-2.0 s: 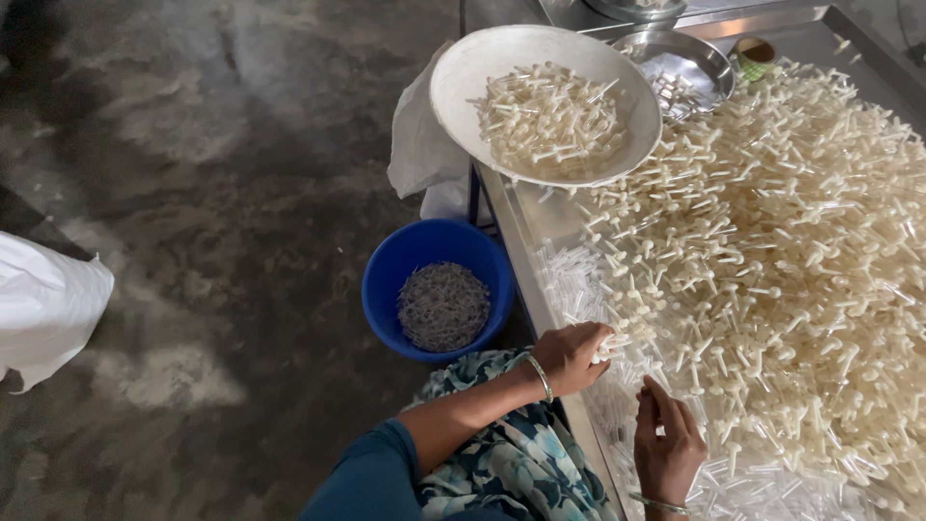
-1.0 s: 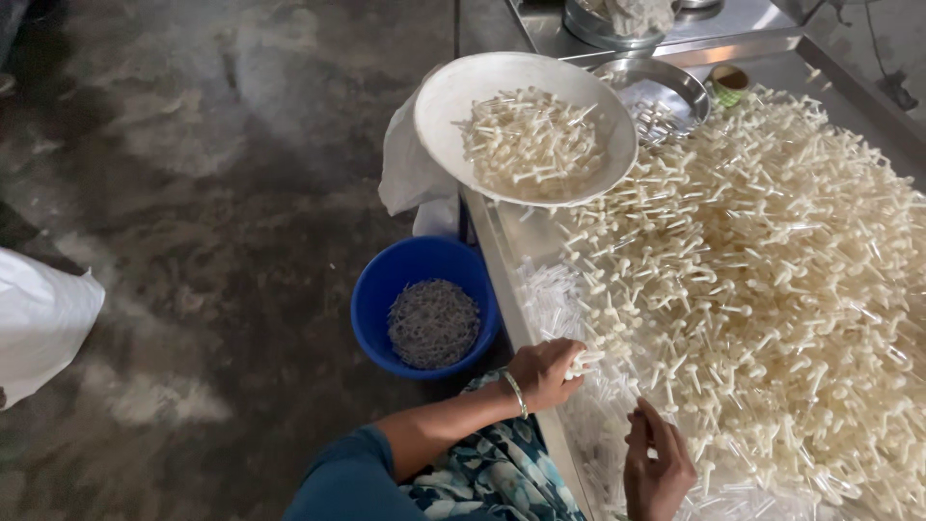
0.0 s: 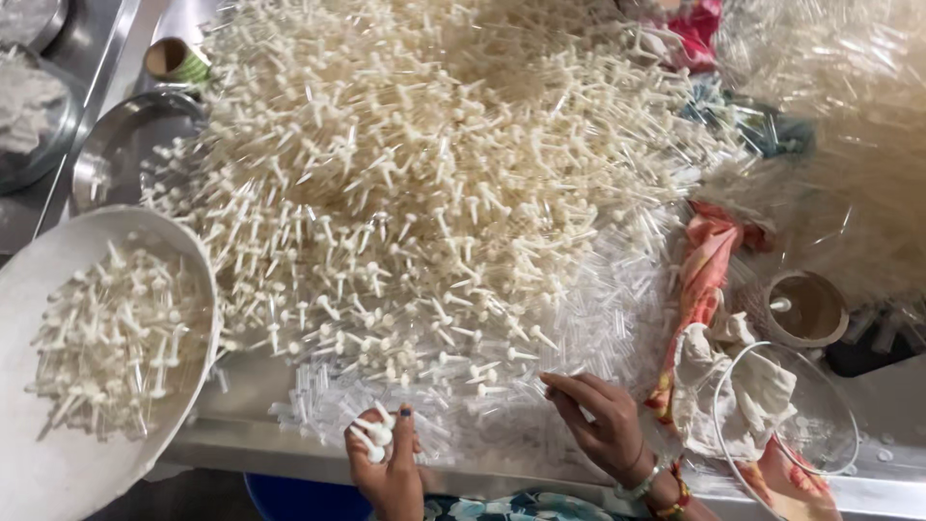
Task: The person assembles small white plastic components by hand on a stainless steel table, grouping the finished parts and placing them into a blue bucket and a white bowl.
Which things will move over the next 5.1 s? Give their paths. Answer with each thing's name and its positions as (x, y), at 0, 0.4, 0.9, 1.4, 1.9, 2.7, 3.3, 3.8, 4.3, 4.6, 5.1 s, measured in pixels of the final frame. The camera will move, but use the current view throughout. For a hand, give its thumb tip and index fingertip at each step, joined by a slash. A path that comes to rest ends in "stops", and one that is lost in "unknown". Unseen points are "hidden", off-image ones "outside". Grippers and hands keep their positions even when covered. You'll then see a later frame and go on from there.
bunch of white plastic nozzles: (375, 433) (396, 411) (433, 386) (455, 373) (469, 365) (479, 376) (474, 372) (478, 374) stops
left hand: (407, 415)/(384, 416) (423, 392)/(401, 395) (453, 378)/(432, 375) (474, 363)/(446, 353) (487, 369)/(459, 354) (500, 377)/(467, 364) (495, 370)/(470, 360) (502, 376)/(463, 356) (500, 371)/(468, 354) (495, 378)/(469, 364) (503, 368)/(471, 356)
right hand: (555, 392)/(546, 371) (558, 374)/(550, 352) (573, 400)/(563, 377) (589, 379)/(573, 360) (596, 343)/(582, 330) (595, 340)/(582, 329) (590, 327)/(576, 319) (597, 337)/(583, 327) (597, 339)/(584, 329) stops

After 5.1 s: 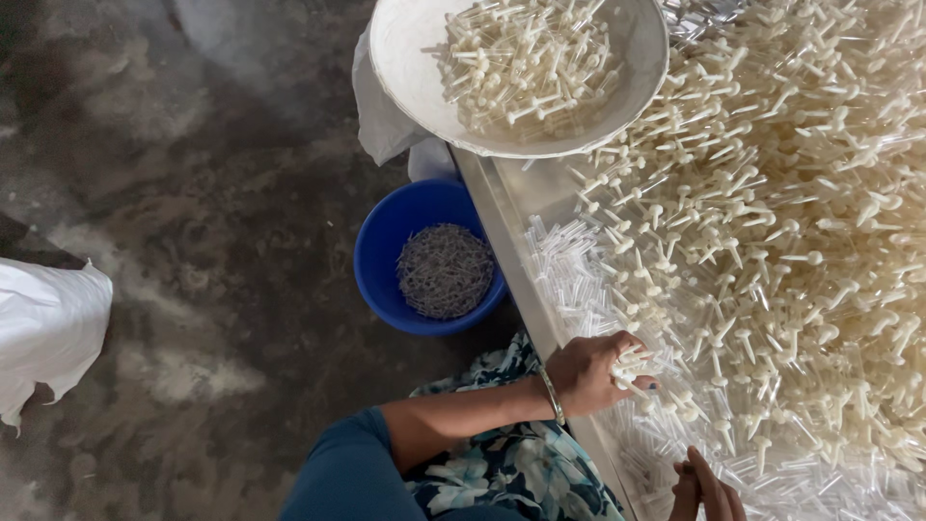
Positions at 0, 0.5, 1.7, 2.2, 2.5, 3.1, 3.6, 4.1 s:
right hand: (692, 472)/(696, 451) (688, 473)/(692, 451) (686, 470)/(690, 449) (697, 461)/(698, 440) (693, 462)/(696, 440) (701, 472)/(706, 450) (703, 483)/(730, 455) (658, 485)/(713, 446)

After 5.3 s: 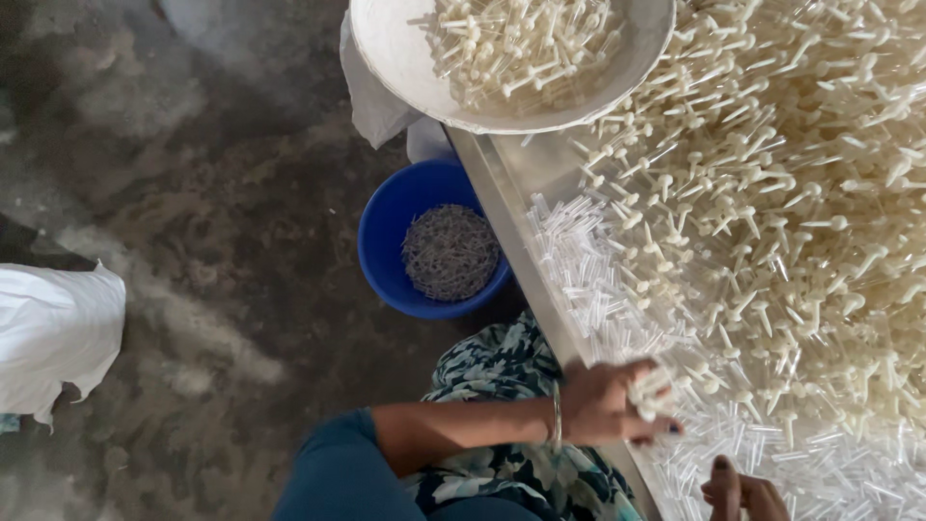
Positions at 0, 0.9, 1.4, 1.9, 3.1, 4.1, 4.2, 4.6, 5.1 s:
bunch of white plastic nozzles: (650, 394) (610, 432) (626, 415) (629, 411) (634, 410) (628, 417) (621, 416) (632, 423) (635, 416)
clear plastic cap: hidden hidden (684, 436) (683, 434) (651, 428) (644, 436) (639, 435) (643, 436) (653, 436)
clear plastic cap: hidden hidden hidden hidden hidden (689, 429) (694, 424) (674, 418) (662, 426)
left hand: (672, 433)/(666, 401) (614, 449)/(637, 405) (628, 433)/(650, 409) (624, 430)/(670, 398) (627, 428)/(676, 384) (620, 437)/(669, 391) (614, 435)/(660, 392) (623, 432)/(674, 395) (625, 433)/(675, 390)
right hand: (721, 464)/(717, 492) (695, 445)/(701, 428) (684, 447)/(702, 439) (682, 445)/(699, 438) (712, 405)/(743, 410) (692, 443)/(712, 439) (702, 448)/(725, 443) (672, 441)/(708, 425) (704, 389)/(743, 388)

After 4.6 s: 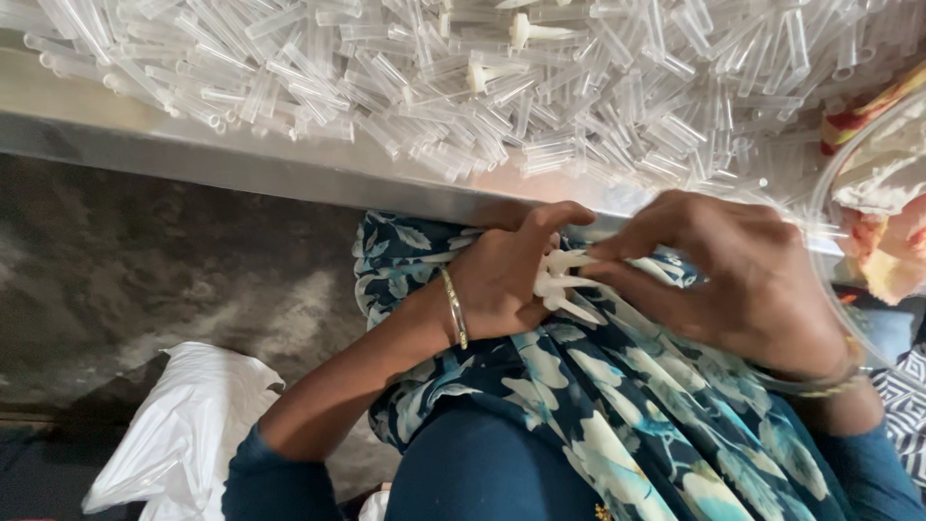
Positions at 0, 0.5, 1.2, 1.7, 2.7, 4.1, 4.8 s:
bunch of white plastic nozzles: (560, 279) (558, 266) (556, 277) (567, 294) (547, 263) (564, 253) (558, 258)
clear plastic cap: (583, 282) (594, 268) (590, 281) (588, 301) (585, 267) hidden hidden
clear plastic cap: (584, 259) (595, 244) (592, 259) (584, 274) (585, 241) (595, 224) (589, 232)
clear plastic cap: hidden hidden (598, 247) (584, 240) (560, 230) (570, 219) (566, 227)
clear plastic cap: hidden hidden hidden hidden hidden (620, 297) (591, 295)
left hand: (565, 286)/(574, 203) (567, 288)/(573, 191) (570, 293)/(575, 195) (552, 277)/(586, 203) (573, 285)/(563, 159) (554, 259)/(547, 145) (549, 270)/(551, 151)
right hand: (606, 285)/(628, 232) (593, 175)/(634, 131) (637, 265)/(654, 258) (604, 272)/(608, 243) (655, 117)/(627, 111) (621, 281)/(629, 249) (637, 266)/(635, 243)

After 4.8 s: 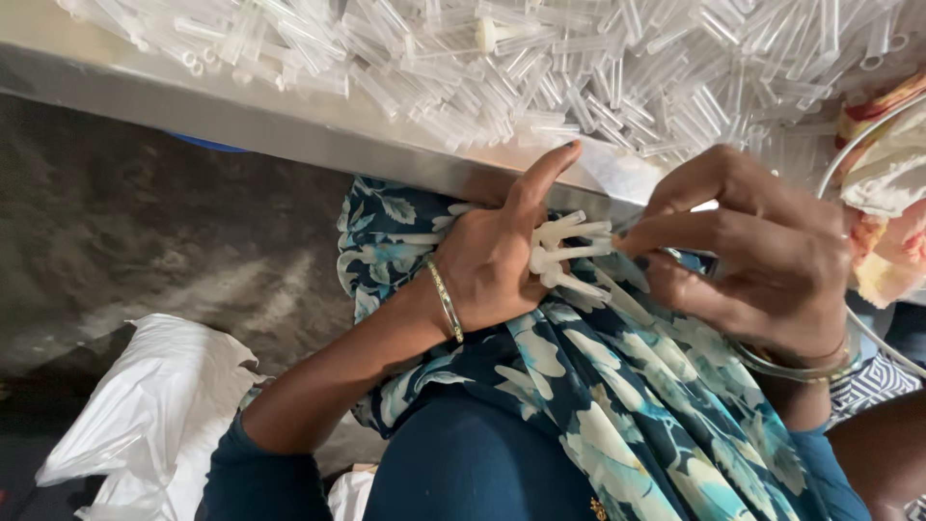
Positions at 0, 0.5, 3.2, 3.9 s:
left hand: (549, 265)/(561, 139) (551, 249)/(564, 136) (476, 23)/(441, 6) unknown
right hand: (642, 261)/(643, 236) (596, 267)/(626, 238) (628, 38)/outside (768, 89)/(798, 54)

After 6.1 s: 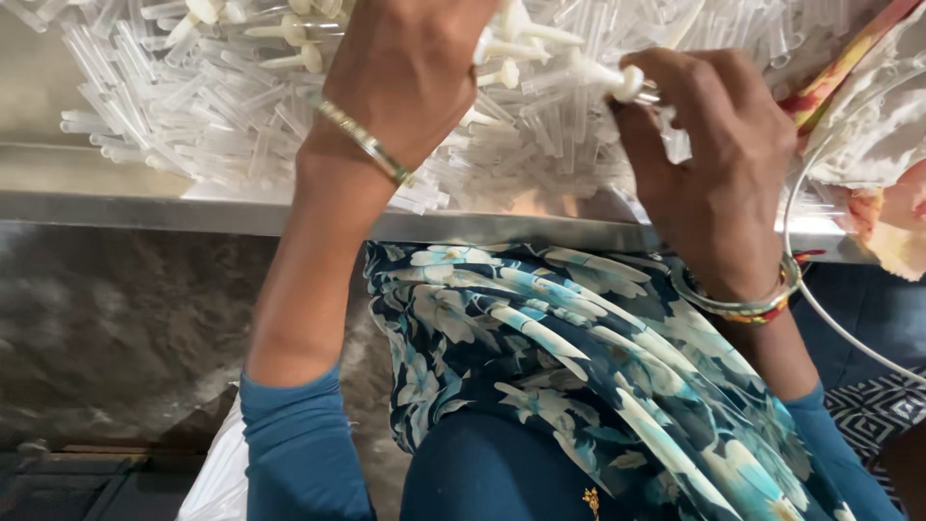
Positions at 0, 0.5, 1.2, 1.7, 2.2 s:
bunch of white plastic nozzles: (509, 41) (311, 64) (467, 101) (319, 119) (450, 179)
left hand: (454, 41)/(480, 5) (370, 54)/(352, 15) (419, 81)/(446, 56) (370, 116)/(330, 80) (409, 160)/(433, 140)
right hand: (632, 99)/(642, 64) (549, 95)/(540, 38) (603, 94)/(585, 31) (610, 88)/(590, 28) (612, 138)/(621, 77)

